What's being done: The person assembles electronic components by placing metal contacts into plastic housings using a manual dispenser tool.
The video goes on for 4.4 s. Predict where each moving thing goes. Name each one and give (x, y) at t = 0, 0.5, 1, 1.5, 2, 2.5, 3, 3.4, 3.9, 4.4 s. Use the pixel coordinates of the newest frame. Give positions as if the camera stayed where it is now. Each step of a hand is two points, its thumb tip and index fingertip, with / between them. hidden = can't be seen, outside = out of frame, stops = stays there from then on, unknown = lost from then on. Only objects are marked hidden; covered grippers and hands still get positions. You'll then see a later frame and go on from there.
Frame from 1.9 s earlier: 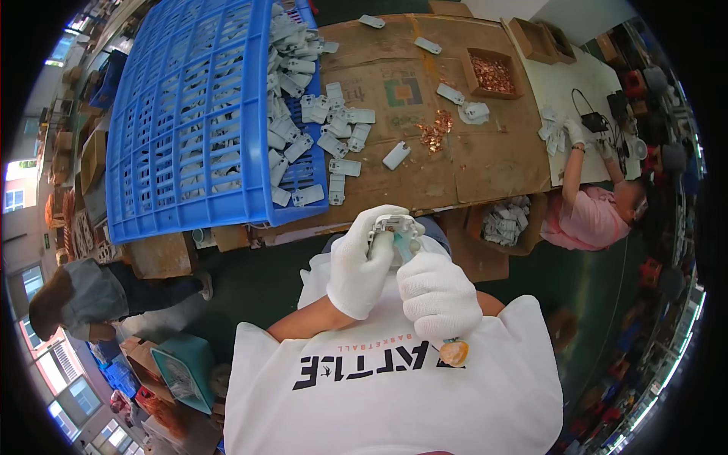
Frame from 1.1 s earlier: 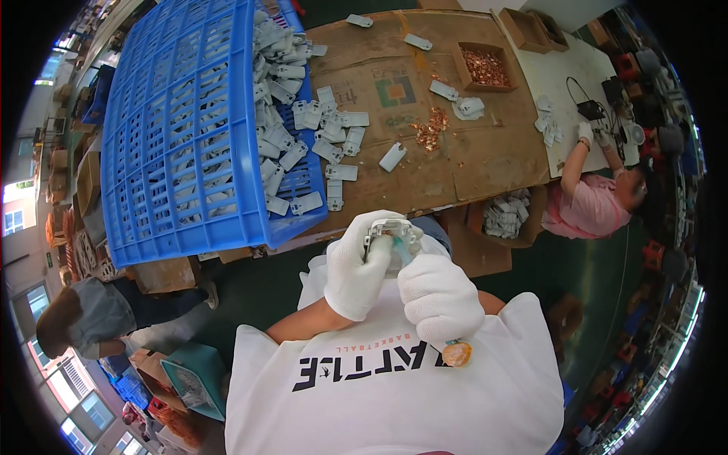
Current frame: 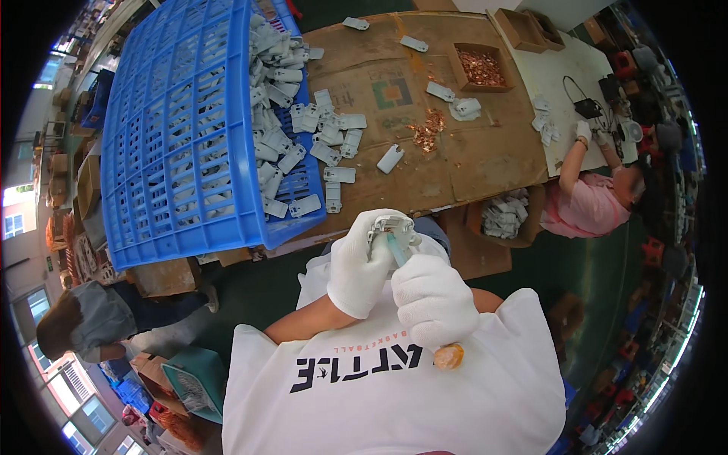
teal dispenser tool with orange end: (421, 297) (432, 283) (421, 209) hidden hidden hidden (437, 173) (465, 172) hidden hidden
grey plastic housing: (392, 231) (399, 227) (412, 185) (477, 159) (457, 112) (465, 124) (401, 169) (394, 187) (389, 202) hidden
left hand: (385, 235)/(395, 216) (389, 234)/(401, 213) (406, 179)/(411, 169) (433, 170)/(428, 168) (370, 236)/(370, 232) (398, 197)/(399, 193) (402, 169)/(404, 167) (401, 195)/(397, 179) (394, 193)/(390, 178) (407, 225)/(412, 218)
right hand: (413, 330)/(424, 326) (425, 305)/(432, 305) (415, 200)/(424, 191) (477, 163)/(477, 168) (472, 118)/(469, 107) (471, 137)/(472, 133) (433, 175)/(430, 167) (463, 172)/(464, 167) (445, 176)/(443, 175) (415, 224)/(419, 224)

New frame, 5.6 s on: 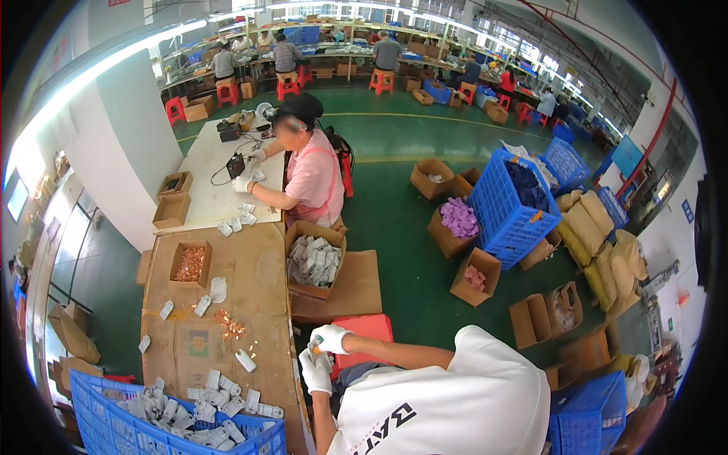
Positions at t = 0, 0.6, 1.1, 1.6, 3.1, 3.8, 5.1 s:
teal dispenser tool with orange end: (318, 342) (353, 379) (383, 432) (425, 419) (445, 412) (444, 406) (417, 317)
grey plastic housing: (317, 355) (346, 383) (373, 407) (391, 390) (427, 378) (425, 374) (397, 284)
left hand: (320, 357)/(314, 348) (349, 379)/(351, 374) (370, 394)/(369, 387) (387, 383)/(384, 371) (408, 382)/(407, 372) (413, 374)/(410, 365) (385, 296)/(381, 290)
right hand: (316, 352)/(314, 346) (353, 384)/(350, 373) (375, 443)/(366, 432) (425, 436)/(428, 431) (449, 440)/(452, 424) (443, 427)/(451, 419) (403, 321)/(414, 321)

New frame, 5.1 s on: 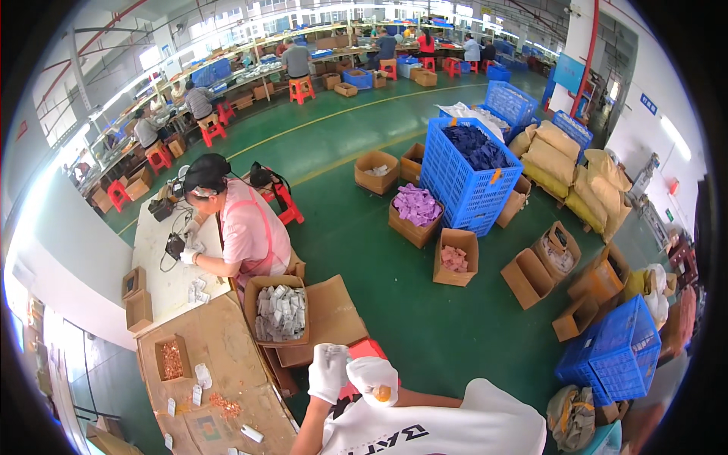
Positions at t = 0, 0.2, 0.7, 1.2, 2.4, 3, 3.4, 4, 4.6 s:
teal dispenser tool with orange end: (370, 381) (324, 377) hidden hidden (270, 397) (249, 397) stops
grey plastic housing: (337, 354) (306, 354) (245, 368) (202, 325) (194, 311) stops
left hand: (340, 354)/(335, 348) (313, 360)/(310, 349) (252, 372)/(257, 372) (217, 335)/(211, 340) (277, 450)/(270, 448) (266, 432)/(258, 433) (267, 435)/(264, 436) stops
right hand: (356, 391)/(368, 386) (314, 374)/(324, 366) (331, 375)/(334, 372) (348, 386)/(347, 385) (269, 401)/(267, 399) (252, 399)/(248, 398) (246, 403)/(243, 401) (250, 402)/(247, 399) (246, 401)/(241, 400)

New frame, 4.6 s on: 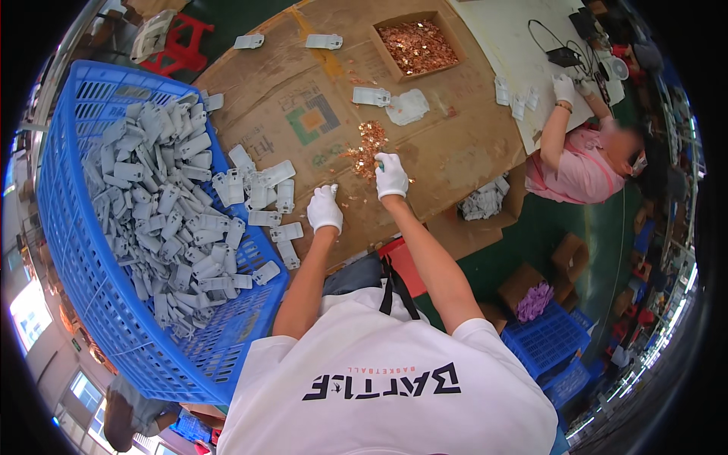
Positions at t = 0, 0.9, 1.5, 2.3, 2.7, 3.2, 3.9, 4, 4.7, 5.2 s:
teal dispenser tool with orange end: (381, 166) (406, 200) (426, 230) (445, 302) (448, 306) (444, 312) (441, 363) (439, 360) (422, 380) (424, 386)
grey plastic housing: hidden hidden (395, 215) (328, 230) stops
grey plastic housing: hidden hidden hidden hidden hidden hidden (443, 348) (441, 348) (425, 372) (426, 381)
left hand: (331, 197)/(329, 194) (328, 193)/(324, 190) (386, 205)/(385, 182) (384, 169)/(381, 161) (319, 133)/(316, 131) (418, 230)/(424, 222) (425, 351)/(432, 345) (424, 356)/(433, 349) (415, 373)/(422, 366) (416, 386)/(425, 375)
right hand: (379, 167)/(378, 160) (371, 155)/(374, 153) (419, 226)/(422, 217) (443, 298)/(445, 295) (447, 301)/(449, 299) (441, 309)/(443, 304) (440, 358)/(449, 360) (439, 356)/(448, 358) (422, 377)/(436, 381) (423, 386)/(431, 379)

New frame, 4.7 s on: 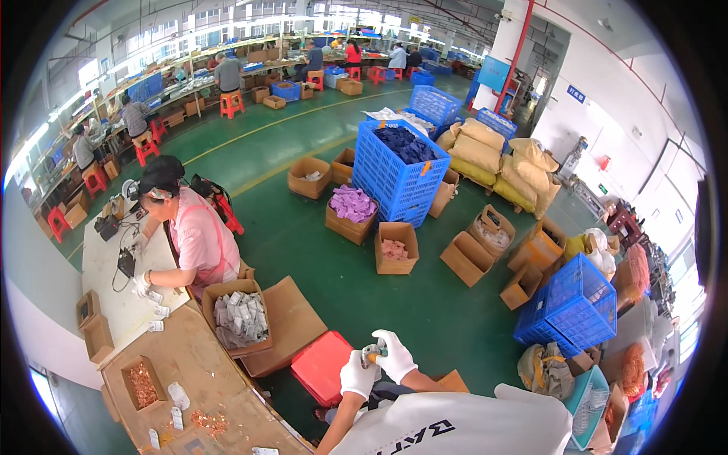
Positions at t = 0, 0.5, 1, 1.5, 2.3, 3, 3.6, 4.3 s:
teal dispenser tool with orange end: (379, 354) (403, 336) (416, 326) (461, 345) (457, 353) (455, 350) (400, 370) (310, 437)
grey plastic housing: (370, 354) (402, 334) (411, 323) (412, 320) (416, 332) (417, 339) (362, 375) (268, 436)
left hand: (374, 363)/(365, 359) (404, 345)/(391, 340) (398, 334)/(392, 333) (404, 332)/(406, 325) (413, 351)/(415, 339) (415, 354)/(415, 338) (364, 377)/(356, 367) (287, 422)/(271, 420)
right hand: (376, 354)/(376, 338) (403, 338)/(393, 332) (413, 328)/(407, 311) (460, 361)/(453, 354) (463, 379)/(457, 371) (470, 358)/(467, 356) (417, 380)/(407, 375) (315, 448)/(322, 440)

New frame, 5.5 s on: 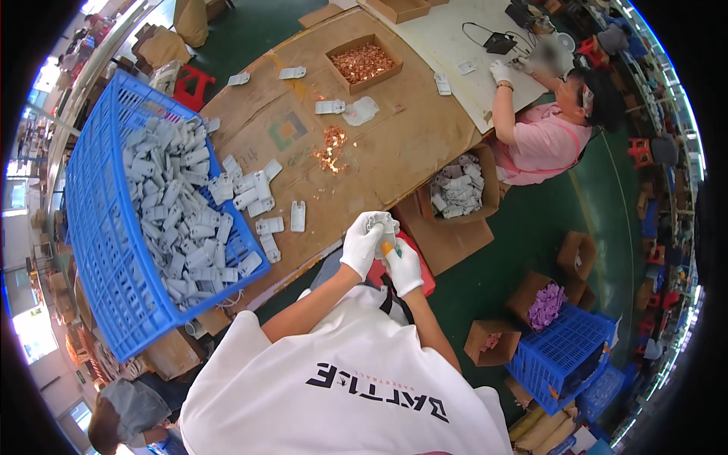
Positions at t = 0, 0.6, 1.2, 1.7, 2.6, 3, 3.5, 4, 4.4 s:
teal dispenser tool with orange end: (395, 250) (431, 112) (356, 119) (380, 163) (449, 321) (473, 342) (447, 311) (452, 319) (446, 323)
grey plastic housing: (384, 229) (438, 88) stops
grey plastic housing: (271, 171) (271, 171) (262, 180) (281, 201) (444, 301) (448, 332) (451, 311) (460, 320) (450, 314)
left hand: (381, 227)/(387, 218) (266, 193)/(256, 174) (266, 191)/(256, 186) (280, 190)/(282, 201) (438, 290)/(442, 268) (440, 332)/(449, 316) (442, 311)/(450, 302) (443, 316)/(453, 309) (437, 303)/(439, 305)
right hand: (387, 246)/(383, 245) (423, 110)/(432, 108) (356, 122)/(355, 117) (358, 136)/(361, 135) (442, 310)/(451, 308) (470, 333)/(477, 331) (443, 311)/(453, 309) (449, 314)/(460, 311) (442, 320)/(457, 315)

